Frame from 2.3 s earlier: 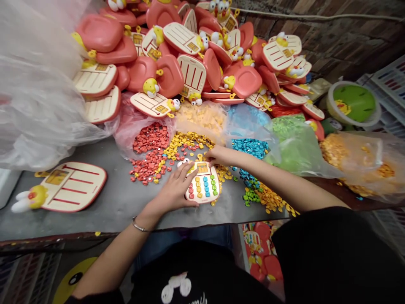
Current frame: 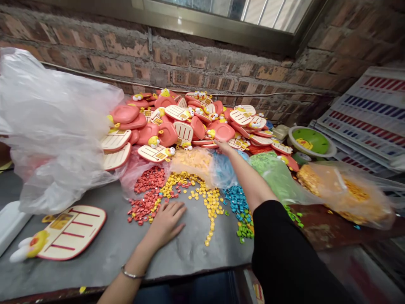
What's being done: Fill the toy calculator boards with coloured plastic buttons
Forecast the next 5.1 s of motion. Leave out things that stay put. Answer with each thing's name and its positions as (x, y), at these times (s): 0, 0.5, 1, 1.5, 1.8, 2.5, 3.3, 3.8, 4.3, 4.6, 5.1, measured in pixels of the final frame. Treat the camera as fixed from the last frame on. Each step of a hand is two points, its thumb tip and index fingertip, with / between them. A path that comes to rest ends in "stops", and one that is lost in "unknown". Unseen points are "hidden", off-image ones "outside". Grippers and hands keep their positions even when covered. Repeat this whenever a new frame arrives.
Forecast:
cream and red toy calculator board: (212, 145) (226, 161) (189, 226) (189, 226) (190, 225) (193, 216) stops
red plastic button: hidden hidden hidden hidden hidden (200, 198) (178, 230) stops
red plastic button: hidden hidden hidden hidden hidden hidden hidden (193, 189) (198, 200) (192, 210) (178, 224)
left hand: (182, 221)/(187, 210) (181, 216)/(186, 206) (166, 204)/(170, 198) (180, 256)/(181, 211) (181, 252)/(181, 208) (184, 237)/(185, 198) (184, 239)/(185, 198) (183, 239)/(186, 201) (184, 236)/(186, 202) (184, 238)/(185, 198) (185, 239)/(186, 199)
right hand: (212, 141)/(214, 144) (232, 159)/(236, 158) (204, 225)/(202, 218) (189, 184)/(186, 185) (191, 185)/(187, 186) (200, 198)/(198, 201) (185, 195)/(184, 193) (195, 188)/(193, 188) (200, 200)/(199, 202) (195, 210)/(194, 212) (183, 190)/(181, 190)

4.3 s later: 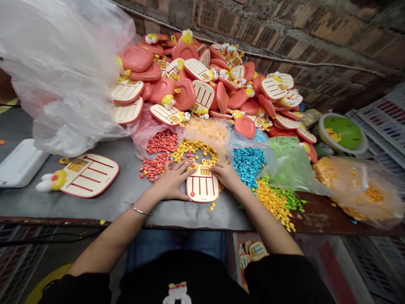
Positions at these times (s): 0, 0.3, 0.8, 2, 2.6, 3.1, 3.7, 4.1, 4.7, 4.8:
red plastic button: (211, 170) (205, 178) (191, 187) stops
red plastic button: hidden hidden hidden (213, 178) (193, 173) (190, 174) (192, 173) (191, 174) (190, 181) (190, 181)
right hand: (211, 170)/(208, 172) (206, 178)/(203, 180) (196, 158)/(194, 158) (213, 178)/(212, 180) (193, 175)/(191, 172) (191, 177)/(187, 177) (194, 174)/(191, 175) (191, 175)/(189, 169) (189, 152)/(187, 154) (192, 152)/(190, 155)

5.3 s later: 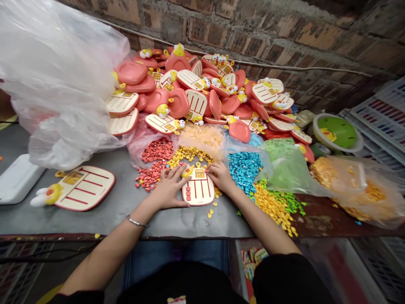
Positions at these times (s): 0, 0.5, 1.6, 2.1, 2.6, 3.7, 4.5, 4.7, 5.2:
red plastic button: (206, 171) (203, 177) (185, 183) (186, 184) (186, 184) (186, 184) (186, 184) hidden hidden
yellow plastic button: hidden hidden hidden hidden (206, 171) (192, 197) stops
yellow plastic button: hidden hidden hidden hidden hidden hidden (206, 173) (203, 181) (194, 194)
right hand: (206, 173)/(206, 174) (203, 179)/(201, 174) (185, 182)/(183, 180) (202, 165)/(198, 167) (207, 170)/(207, 171) (200, 169)/(197, 167) (205, 174)/(205, 177) (202, 181)/(200, 179) (203, 162)/(200, 160)

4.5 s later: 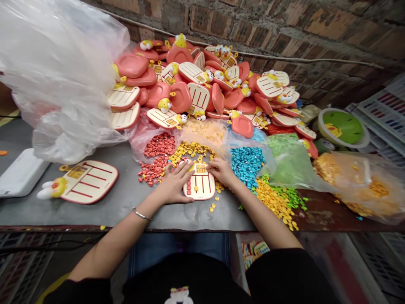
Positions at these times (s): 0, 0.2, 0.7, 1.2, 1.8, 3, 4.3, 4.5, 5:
yellow plastic button: (208, 168) (205, 176) (196, 188) stops
yellow plastic button: hidden hidden hidden (208, 166) (197, 174) (196, 184) stops
yellow plastic button: hidden hidden hidden hidden hidden (206, 157) (196, 179) stops
left hand: (193, 199)/(196, 172) (193, 200)/(197, 172) (193, 201)/(197, 174) (193, 200)/(197, 175) (193, 200)/(197, 171) (193, 201)/(197, 182) (193, 201)/(196, 178) stops
right hand: (207, 169)/(207, 172) (204, 176)/(203, 174) (205, 157)/(202, 156) (209, 167)/(207, 168) (200, 176)/(198, 168) (207, 158)/(204, 158) (206, 169)/(204, 169) (209, 162)/(206, 164) (238, 162)/(234, 162)

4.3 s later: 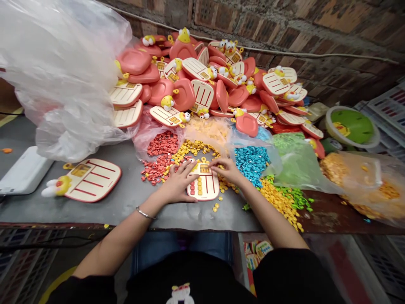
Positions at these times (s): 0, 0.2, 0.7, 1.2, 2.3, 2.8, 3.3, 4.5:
blue plastic button: hidden hidden hidden (248, 162) (206, 174) (206, 192) stops
blue plastic button: hidden hidden hidden hidden hidden hidden (237, 174) (211, 167)
left hand: (196, 201)/(199, 177) (197, 200)/(199, 177) (196, 200)/(200, 176) (195, 200)/(198, 177) (195, 199)/(199, 176) (194, 199)/(197, 176) (195, 202)/(205, 191) (198, 197)/(200, 175)
right hand: (209, 168)/(207, 168) (212, 161)/(209, 163) (242, 161)/(238, 161) (247, 162)/(245, 161) (208, 175)/(206, 170) (216, 188)/(214, 182) (237, 176)/(234, 174) (211, 167)/(209, 170)

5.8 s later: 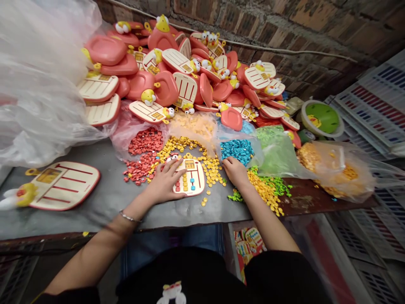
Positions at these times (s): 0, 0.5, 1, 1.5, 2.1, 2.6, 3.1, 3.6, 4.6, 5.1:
blue plastic button: (223, 161) (202, 161) (197, 170) (192, 180) stops
blue plastic button: hidden hidden hidden hidden (226, 159) (198, 157) (196, 171) (191, 175) stops
left hand: (185, 194)/(187, 171) (186, 193)/(194, 180) (186, 195)/(189, 171) (185, 194)/(190, 175) (185, 194)/(190, 177) (184, 194)/(190, 178) (185, 195)/(188, 174) stops
right hand: (224, 165)/(221, 166) (202, 163)/(199, 162) (199, 170)/(196, 172) (200, 174)/(198, 176) (228, 161)/(223, 160) (199, 159)/(194, 161) (197, 170)/(197, 171) (217, 164)/(215, 165) (234, 180)/(230, 179) (212, 168)/(209, 167)

